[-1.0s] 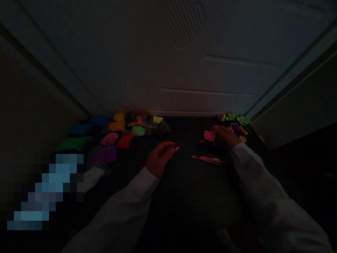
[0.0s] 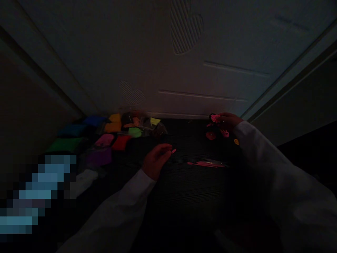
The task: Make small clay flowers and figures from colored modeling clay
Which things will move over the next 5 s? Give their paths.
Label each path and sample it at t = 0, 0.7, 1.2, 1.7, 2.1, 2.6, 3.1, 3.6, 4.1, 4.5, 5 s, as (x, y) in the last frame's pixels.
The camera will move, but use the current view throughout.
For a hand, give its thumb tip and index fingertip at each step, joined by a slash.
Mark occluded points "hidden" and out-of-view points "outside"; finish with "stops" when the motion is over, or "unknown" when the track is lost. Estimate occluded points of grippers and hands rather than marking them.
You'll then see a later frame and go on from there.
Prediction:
small pink and orange clay figure: (225, 134) (225, 134) (225, 134) (225, 134) (225, 134) (225, 134) (225, 134) (225, 134) (224, 131) (225, 129) (225, 126)
right hand: (216, 119)/(218, 117) (215, 116)/(213, 116) (214, 115)/(215, 114) (219, 114)/(219, 114) (224, 126)/(226, 123) (216, 121)/(219, 117) (216, 121)/(220, 118) (217, 121)/(220, 117) (224, 133)/(229, 130) (223, 131)/(227, 127) (222, 130)/(227, 125)

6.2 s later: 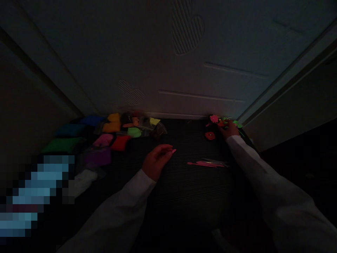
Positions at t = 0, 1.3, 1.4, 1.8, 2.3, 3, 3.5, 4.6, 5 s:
orange segmented clay figure: hidden (238, 134) (238, 133) (240, 132) (190, 162) (181, 164) (183, 160) (182, 164) (185, 171)
left hand: (173, 152)/(172, 148) (172, 152)/(172, 148) (172, 152)/(172, 147) (171, 152)/(172, 148) (177, 167)/(180, 150) (179, 168)/(180, 160) (179, 168)/(179, 153) (180, 170)/(181, 164) (181, 179)/(185, 171)
right hand: (218, 127)/(224, 121) (238, 136)/(241, 135) unknown

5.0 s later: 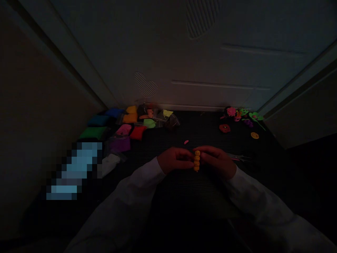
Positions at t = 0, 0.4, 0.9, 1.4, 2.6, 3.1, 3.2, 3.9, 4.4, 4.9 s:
orange segmented clay figure: (197, 160) (198, 154) (194, 167) (193, 165) (189, 165) stops
bag of orange clay: (130, 118) (130, 118) (130, 118) (130, 118) hidden (187, 145) (185, 146) (184, 135) (183, 135) (185, 137)
left hand: (194, 167)/(197, 160) (188, 151)/(190, 148) (176, 137)/(179, 136) (182, 142)/(183, 141) unknown
right hand: (200, 155)/(195, 151) (202, 152)/(198, 147) (195, 162)/(192, 161) (195, 159)/(192, 160) (196, 156)/(193, 154) (194, 137)/(193, 136) (195, 139)/(194, 138) (188, 147)/(189, 147) (186, 152)/(188, 153) (185, 155)/(189, 155)

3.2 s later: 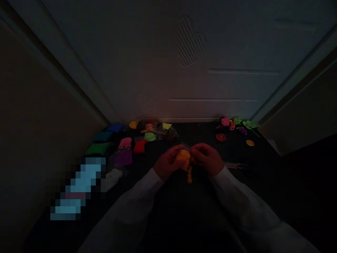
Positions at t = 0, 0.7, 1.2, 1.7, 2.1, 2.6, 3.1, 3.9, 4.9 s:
bag of orange clay: (184, 157) (185, 147) (183, 148) (183, 151) (182, 152) (175, 156) (175, 158) (178, 160) (176, 157)
left hand: (186, 162)/(182, 143) (179, 158)/(177, 152) (186, 162)/(185, 156) (185, 161)/(186, 158) (184, 160)/(184, 161) (185, 159)/(186, 159) (186, 164)/(186, 167) (180, 155)/(181, 152) (175, 149)/(178, 150)
right hand: (192, 150)/(192, 150) (186, 158)/(188, 158) (185, 163)/(187, 164) (185, 166)/(188, 166) (186, 165)/(188, 165) (187, 162)/(187, 162) (190, 157)/(193, 159) (191, 161)/(187, 154) (208, 149)/(209, 150)

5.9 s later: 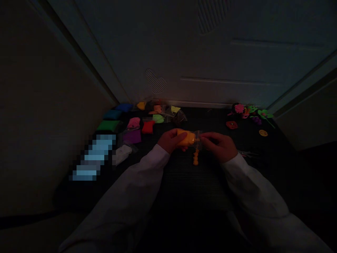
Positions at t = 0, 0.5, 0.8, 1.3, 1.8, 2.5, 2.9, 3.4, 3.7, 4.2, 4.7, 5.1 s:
bag of orange clay: (188, 138) (189, 139) (188, 137) (188, 137) (189, 138) (188, 138) (189, 139) (179, 129) stops
left hand: (188, 134)/(187, 133) (190, 136)/(189, 136) (188, 134)/(187, 134) (187, 133)/(187, 133) (186, 133)/(188, 133) (187, 133)/(188, 134) (188, 135)/(189, 135) (174, 125)/(179, 126) (175, 125)/(179, 126) (173, 123)/(175, 124) (172, 123)/(175, 123) (174, 125)/(176, 124)
right hand: (202, 140)/(198, 137) (198, 144)/(196, 141) (200, 142)/(196, 139) (203, 140)/(202, 134) (203, 139)/(201, 135) (198, 143)/(195, 137) (198, 143)/(195, 140) (219, 128)/(219, 124) (213, 131)/(211, 126) (212, 131)/(209, 126) (210, 133)/(209, 132) (209, 134)/(208, 132)

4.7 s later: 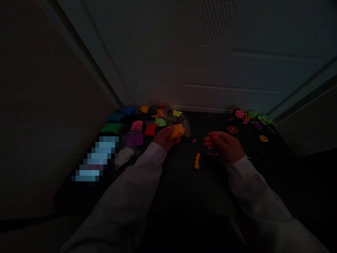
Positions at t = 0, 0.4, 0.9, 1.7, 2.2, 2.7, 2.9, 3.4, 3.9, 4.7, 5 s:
bag of orange clay: (179, 131) (181, 132) (188, 140) (189, 141) (191, 144) (184, 135) stops
left hand: (174, 127)/(177, 127) (177, 128)/(178, 128) (187, 137)/(187, 136) (189, 140)/(190, 138) (189, 139)/(192, 139) (180, 131)/(183, 132) stops
right hand: (212, 137)/(210, 137) (210, 138)/(209, 137) (205, 144)/(199, 142) (199, 148)/(197, 141) (199, 149)/(197, 149) (215, 135)/(210, 136) (212, 138)/(207, 134) (210, 140)/(206, 134) (216, 133)/(212, 139) (217, 137)/(216, 137) (215, 135)/(217, 139)

